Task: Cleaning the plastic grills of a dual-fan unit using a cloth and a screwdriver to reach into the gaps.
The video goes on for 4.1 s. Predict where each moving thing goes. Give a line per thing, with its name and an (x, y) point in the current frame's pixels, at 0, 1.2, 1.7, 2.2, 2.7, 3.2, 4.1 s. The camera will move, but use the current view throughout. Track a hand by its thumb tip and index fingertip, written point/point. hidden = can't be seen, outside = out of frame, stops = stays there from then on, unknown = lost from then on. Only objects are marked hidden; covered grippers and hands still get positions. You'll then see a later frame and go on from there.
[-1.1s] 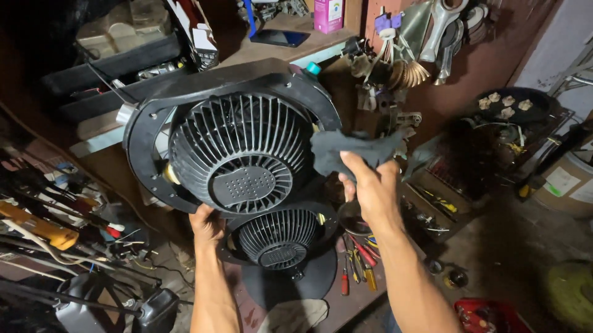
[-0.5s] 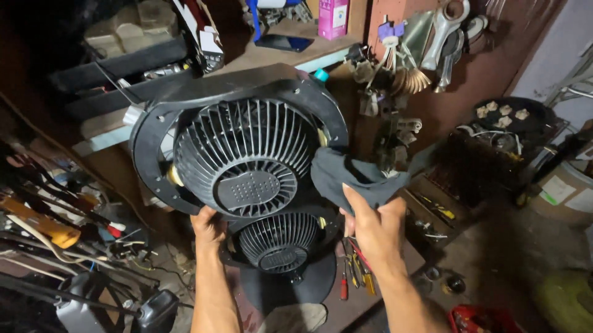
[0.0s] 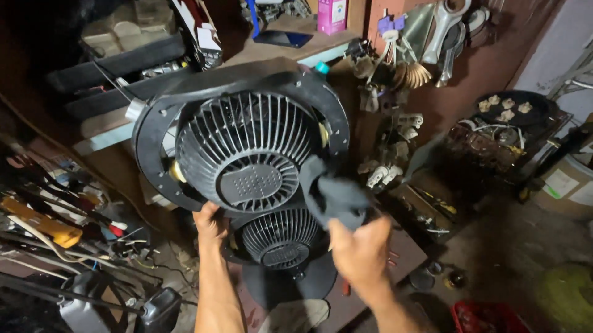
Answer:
dark grey cloth: (335, 197) (343, 178) (340, 185) (339, 209) (330, 208) (332, 196) (352, 288)
green-handled screwdriver: hidden hidden hidden hidden (345, 213) (350, 196) (368, 306)
left hand: (214, 205)/(209, 185) (216, 205)/(209, 185) (214, 202)/(207, 182) (207, 202)/(204, 184) (202, 209)/(203, 198) (205, 211)/(203, 196) (274, 269)/(278, 263)
right hand: (336, 223)/(343, 202) (346, 179)/(350, 193) (342, 194)/(343, 192) (341, 230)/(346, 214) (329, 233)/(333, 198) (341, 205)/(337, 180) (359, 317)/(366, 294)

